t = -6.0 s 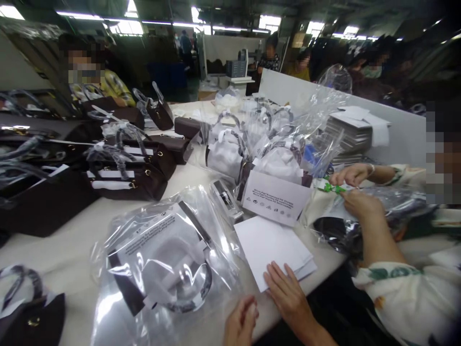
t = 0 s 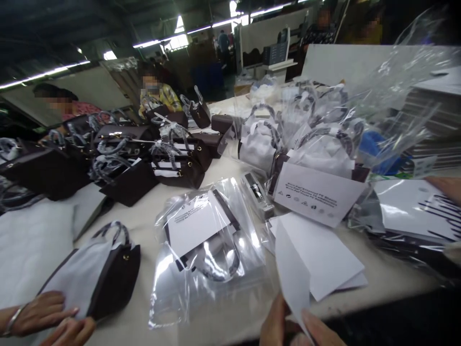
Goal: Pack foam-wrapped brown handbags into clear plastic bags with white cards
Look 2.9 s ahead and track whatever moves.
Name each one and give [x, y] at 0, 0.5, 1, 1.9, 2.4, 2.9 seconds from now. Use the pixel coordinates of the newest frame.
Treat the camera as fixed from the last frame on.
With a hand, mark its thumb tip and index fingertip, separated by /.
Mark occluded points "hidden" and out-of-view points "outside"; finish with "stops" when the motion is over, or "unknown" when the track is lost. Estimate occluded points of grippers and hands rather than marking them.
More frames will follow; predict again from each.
foam-wrapped brown handbag: [202, 234] [202, 232] [197, 229] [199, 226] [197, 224] [194, 228]
white card with brown back: [292, 274] hidden hidden [226, 259] [221, 255] [214, 237]
left hand: [297, 322]/[290, 283] [213, 271]/[221, 271] [211, 263]/[215, 259] [213, 259]/[213, 254] [211, 260]/[214, 256] [208, 264]/[212, 257]

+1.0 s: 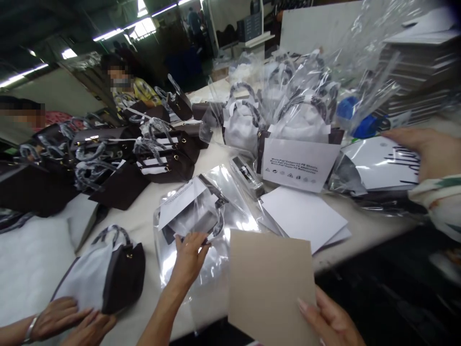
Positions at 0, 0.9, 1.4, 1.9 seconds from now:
clear plastic bag: [197, 242] [205, 238] [203, 234] [197, 237]
white card with brown back: hidden [222, 238] [217, 236] [209, 223]

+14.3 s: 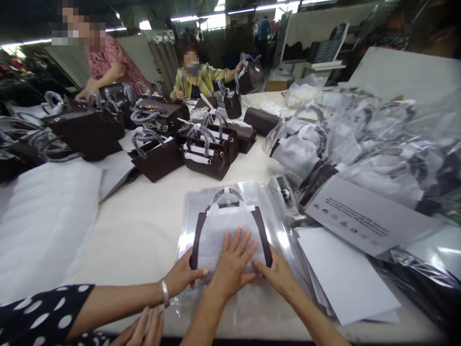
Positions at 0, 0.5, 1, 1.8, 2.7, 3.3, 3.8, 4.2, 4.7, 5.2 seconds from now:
foam-wrapped brown handbag: [229, 237] [226, 235] [225, 236] [233, 235] [237, 237] [239, 237] [230, 238] stops
left hand: [208, 269]/[208, 247] [246, 258]/[256, 246] [250, 257]/[258, 246] [203, 274]/[193, 257] [199, 264]/[198, 267] [197, 259]/[200, 264] [203, 262]/[201, 259] stops
right hand: [256, 260]/[258, 239] [262, 265]/[263, 246] [265, 262]/[263, 248] [228, 265]/[227, 244] [216, 270]/[202, 263] [218, 277]/[205, 270] [239, 255]/[228, 244] [297, 204]/[298, 208] [302, 218]/[306, 221] [304, 221]/[306, 226]

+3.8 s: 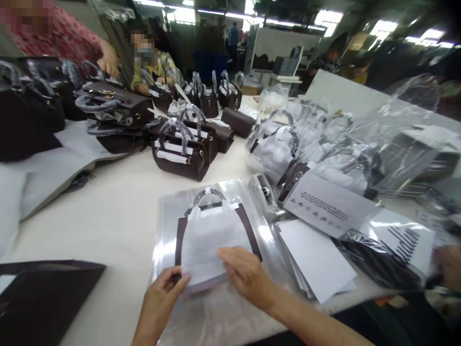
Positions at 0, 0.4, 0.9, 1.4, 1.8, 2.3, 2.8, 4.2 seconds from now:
left hand: [189, 276]/[185, 272] [189, 275]/[184, 269] [189, 275]/[184, 270] [189, 275]/[183, 269] [184, 279]/[173, 257] [183, 281]/[179, 264] [184, 282]/[193, 270] [186, 285]/[197, 270]
right hand: [232, 260]/[219, 250] [279, 200]/[279, 204] [285, 213]/[288, 216] [286, 215]/[288, 220] [197, 282]/[204, 291] [186, 282]/[192, 288] [190, 291]/[199, 284] [203, 289]/[213, 296]

